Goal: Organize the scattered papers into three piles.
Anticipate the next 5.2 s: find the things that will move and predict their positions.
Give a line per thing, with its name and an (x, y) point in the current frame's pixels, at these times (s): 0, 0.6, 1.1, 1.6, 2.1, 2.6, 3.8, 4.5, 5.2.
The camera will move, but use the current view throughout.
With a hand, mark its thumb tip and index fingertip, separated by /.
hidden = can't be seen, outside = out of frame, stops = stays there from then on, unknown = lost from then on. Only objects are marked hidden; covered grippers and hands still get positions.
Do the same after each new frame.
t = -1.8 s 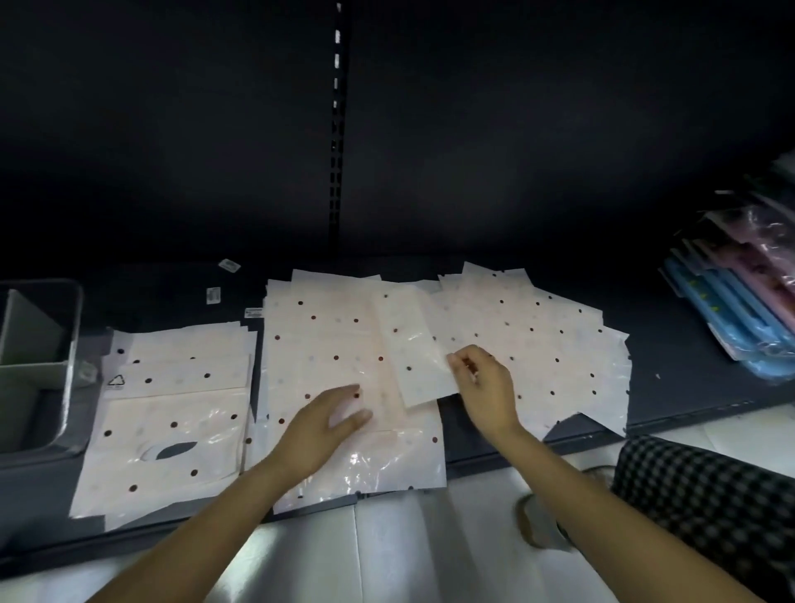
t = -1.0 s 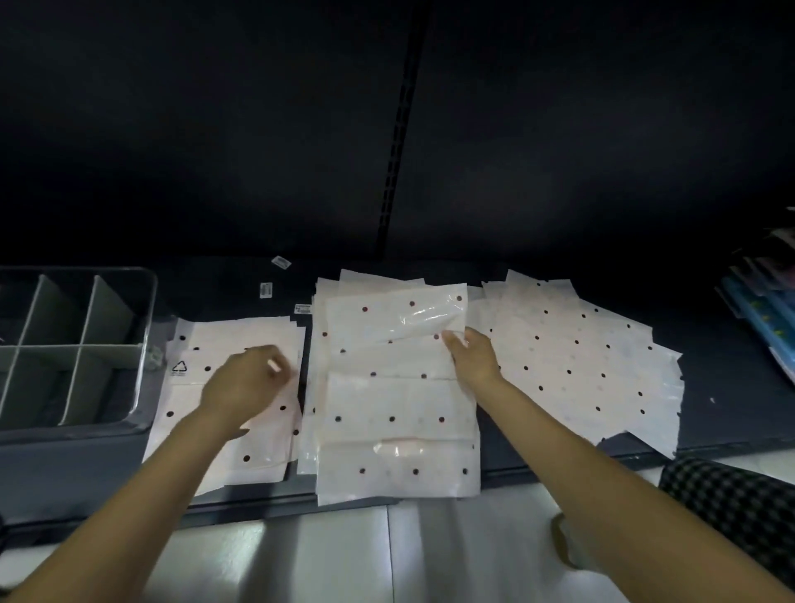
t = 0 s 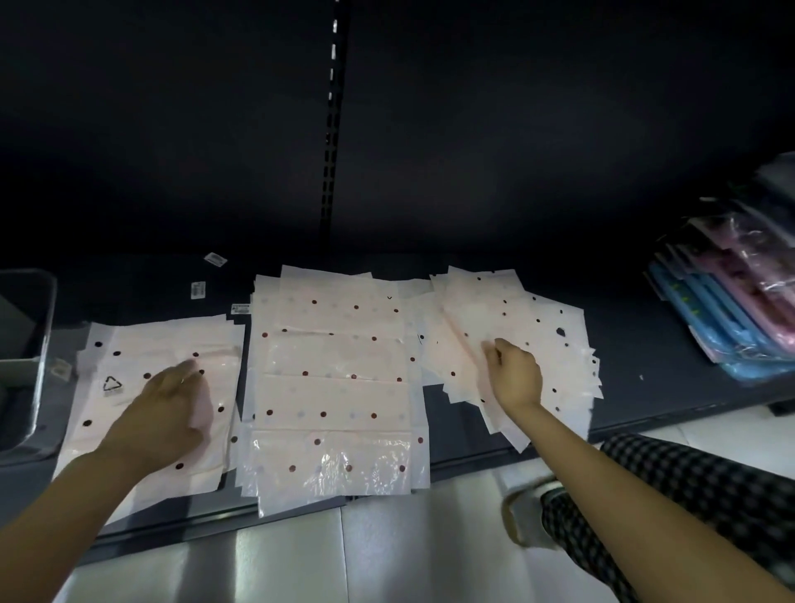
white polka-dot plastic bag: (487, 346) (347, 374) (378, 372) (378, 372) (378, 372) (378, 372) hidden hidden hidden
white polka-dot plastic bag: hidden (502, 354) (502, 354) (493, 355) (280, 401) (185, 406) (174, 408) hidden hidden
white polka-dot plastic bag: hidden hidden hidden hidden (509, 348) (487, 340) (344, 373) stops
white polka-dot plastic bag: hidden hidden hidden hidden hidden hidden (468, 345) (191, 401) (166, 407)
white polka-dot plastic bag: hidden hidden hidden hidden hidden hidden hidden (494, 344) (393, 387)
left hand: (199, 428)/(198, 376) (212, 407)/(205, 373) (227, 393)/(223, 351) (324, 403)/(326, 366) (235, 360)/(220, 342) (180, 375)/(168, 328) (320, 364)/(289, 306) (142, 413)/(120, 351) (369, 398)/(343, 345)
right hand: (491, 342)/(496, 367) (353, 323)/(352, 318) (501, 365)/(500, 366) (484, 341)/(492, 352) (446, 358)/(452, 339) (501, 341)/(494, 358) (476, 348)/(469, 335) (466, 381)/(481, 349) (384, 326)/(376, 336)

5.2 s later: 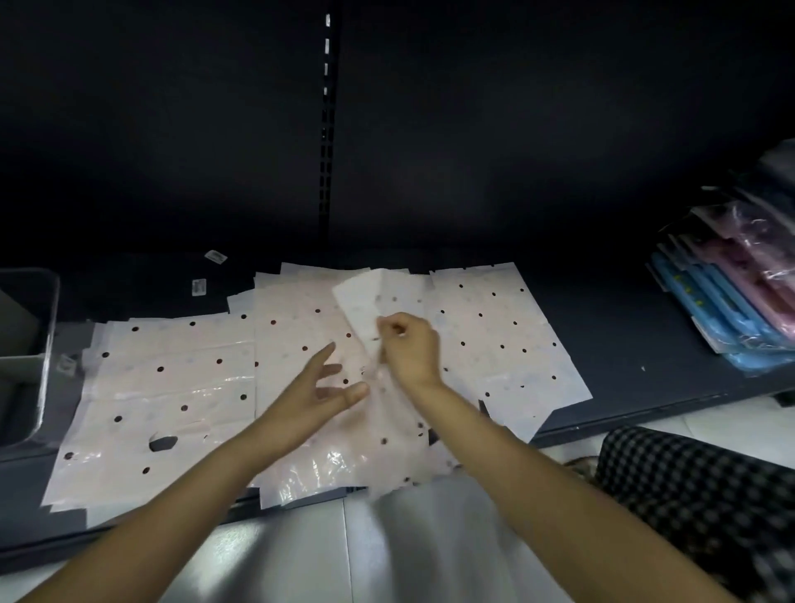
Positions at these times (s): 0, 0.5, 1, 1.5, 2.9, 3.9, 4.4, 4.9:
white polka-dot plastic bag: (391, 379) (332, 405) (348, 397) (348, 397) (348, 397) hidden hidden hidden
white polka-dot plastic bag: hidden (498, 336) (488, 331) (286, 397) (161, 394) stops
white polka-dot plastic bag: hidden hidden hidden (513, 348) (365, 327) (357, 380) (350, 382) (350, 382)
white polka-dot plastic bag: hidden hidden hidden hidden (513, 357) (513, 357) (469, 346) (230, 384)
left hand: (367, 390)/(341, 339) (305, 385)/(284, 338) (369, 431)/(374, 380) (258, 332)/(271, 348) (341, 364)/(330, 332) (344, 457)/(343, 414) (395, 405)/(377, 359) (203, 389)/(188, 338)
right hand: (382, 320)/(375, 330) (462, 366)/(476, 344) (515, 325)/(512, 323) (352, 406)/(321, 389) (388, 319)/(383, 325) (479, 375)/(495, 353) (465, 324)/(454, 327) (482, 357)/(504, 338)

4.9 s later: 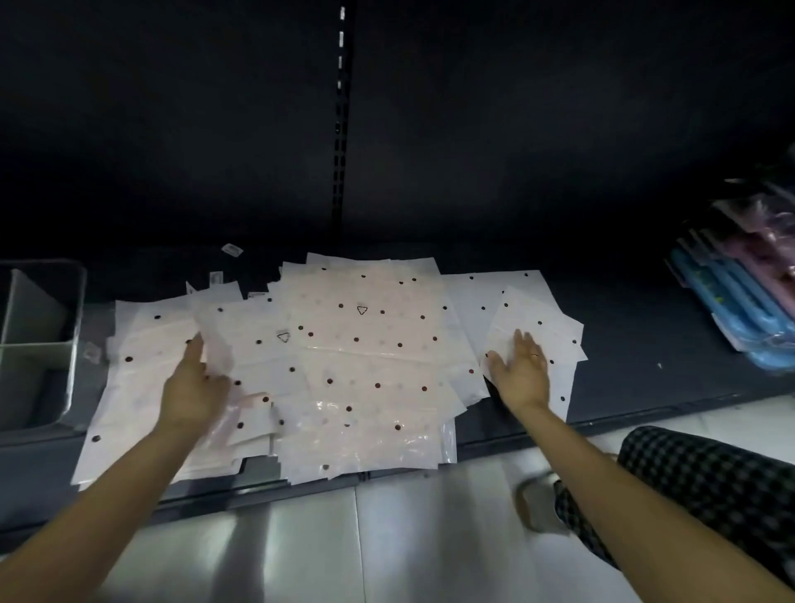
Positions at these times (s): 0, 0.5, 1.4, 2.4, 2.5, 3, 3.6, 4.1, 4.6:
white polka-dot plastic bag: (245, 373) (207, 387) hidden hidden hidden hidden hidden hidden hidden
white polka-dot plastic bag: (537, 342) (499, 324) (201, 388) (166, 396) stops
white polka-dot plastic bag: (497, 298) (497, 298) (497, 298) (300, 393) (296, 398) (297, 455) (362, 428) (346, 407) (393, 391)
left hand: (219, 378)/(205, 328) (231, 388)/(211, 336) (222, 410)/(217, 365) (295, 360)/(283, 341) (304, 371)/(290, 343) (289, 406)/(265, 360) (279, 462)/(291, 461) (192, 433)/(184, 394) (123, 421)/(127, 410)
right hand: (493, 351)/(516, 333) (509, 336)/(508, 334) (506, 353)/(520, 342) (375, 378)/(375, 331) (374, 370)/(394, 335) (348, 360)/(355, 386) (358, 298)/(367, 312) (269, 373)/(267, 346) (301, 392)/(300, 360)

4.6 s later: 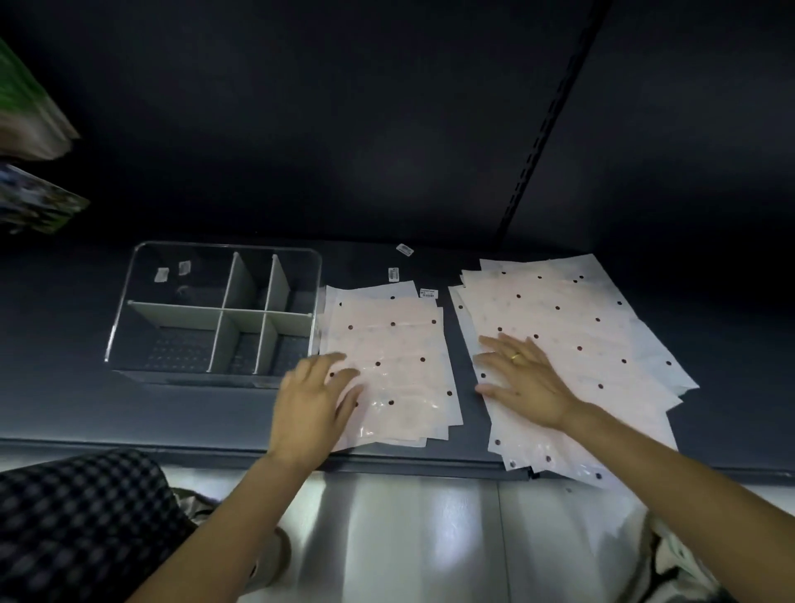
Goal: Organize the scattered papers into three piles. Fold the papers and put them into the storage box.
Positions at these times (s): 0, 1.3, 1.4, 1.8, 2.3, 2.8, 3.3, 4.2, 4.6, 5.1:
white polka-dot plastic bag: (388, 373) (408, 396) (409, 397) (407, 398) (401, 395) (397, 401) (398, 403) (397, 389) (402, 389) (409, 403)
left hand: (358, 383)/(352, 375) (381, 419)/(378, 396) (379, 410)/(384, 397) (368, 412)/(354, 386) (409, 455)/(389, 397) (403, 468)/(386, 402) (372, 434)/(364, 432) (374, 414)/(367, 387) (400, 445)/(384, 386) (395, 418)/(390, 385)
right hand: (478, 384)/(472, 354) (455, 381)/(444, 391) (452, 388)/(439, 393) (451, 388)/(456, 377) (444, 383)/(452, 370) (412, 473)/(422, 405) (432, 450)/(438, 416) (433, 379)/(456, 390) (432, 379)/(444, 380) (431, 388)/(446, 377)

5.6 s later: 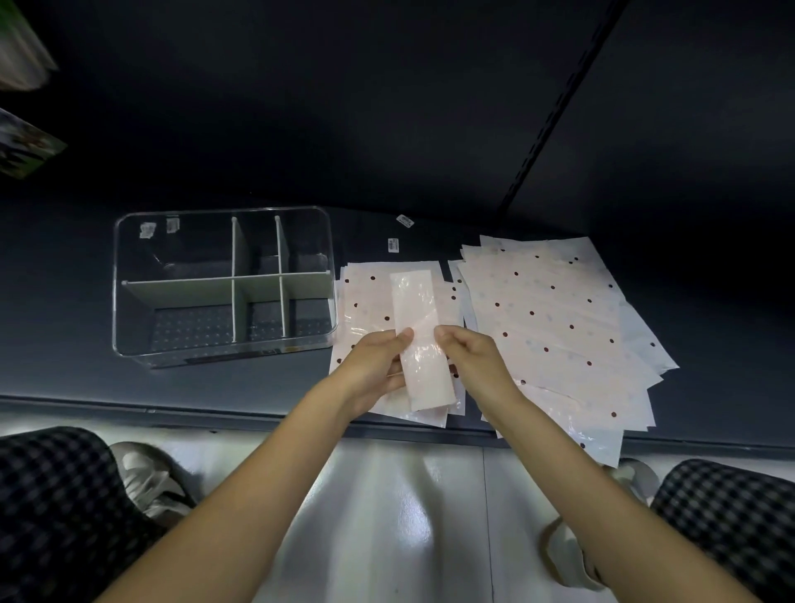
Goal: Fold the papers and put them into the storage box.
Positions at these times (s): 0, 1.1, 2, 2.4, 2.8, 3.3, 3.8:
white polka-dot plastic bag: (373, 342) (373, 342) (373, 342) (373, 342) (373, 342) (373, 342) (387, 352)
white polka-dot plastic bag: (422, 339) (423, 370) (321, 308) (271, 311) (258, 312) (243, 311) (255, 315)
left hand: (413, 330)/(429, 338) (408, 340)/(413, 340) (334, 335)/(325, 321) (227, 342)/(226, 344) (228, 339)/(229, 345) (241, 338)/(228, 334) (349, 392)/(351, 371)
right hand: (436, 328)/(423, 331) (439, 339)/(432, 338) (319, 306)/(314, 314) (284, 296)/(280, 314) (259, 297)/(258, 304) (241, 318)/(243, 342) (412, 401)/(413, 370)

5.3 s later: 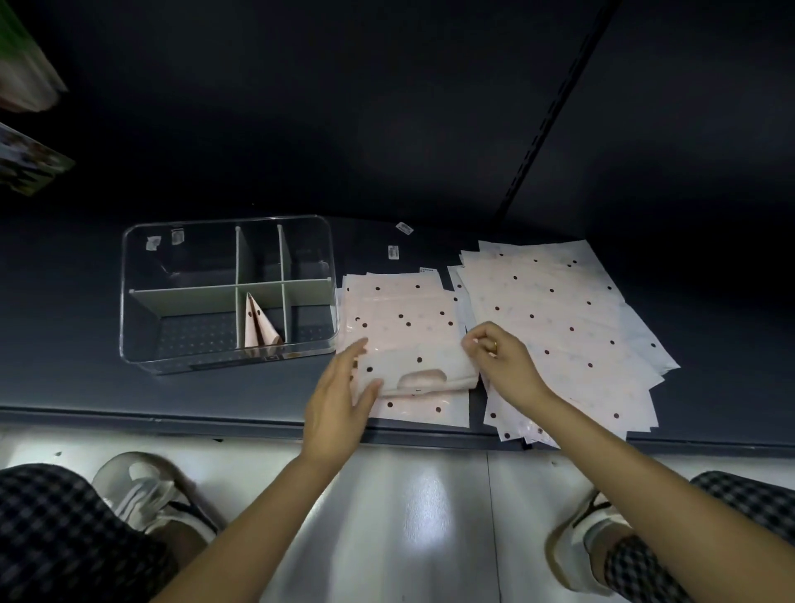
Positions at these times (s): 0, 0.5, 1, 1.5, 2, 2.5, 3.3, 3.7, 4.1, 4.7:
white polka-dot plastic bag: (414, 367) (410, 352) (403, 373) (411, 375) (408, 380) (417, 372) (421, 377) (420, 382) (405, 377) (412, 407)
left hand: (380, 379)/(368, 345) (399, 439)/(393, 392) (396, 440)/(385, 396) (383, 405)/(379, 394) (383, 403)/(378, 388) (372, 372)/(370, 370) (434, 416)/(419, 362) (428, 418)/(427, 373) (415, 423)/(408, 402) (388, 418)/(387, 414)
right hand: (465, 342)/(464, 349) (451, 317)/(448, 320) (415, 418)/(417, 383) (457, 387)/(458, 377) (442, 375)/(440, 373) (450, 374)/(457, 367) (457, 373)/(470, 359) (460, 380)/(472, 396) (438, 397)/(453, 403) (415, 406)/(406, 402)

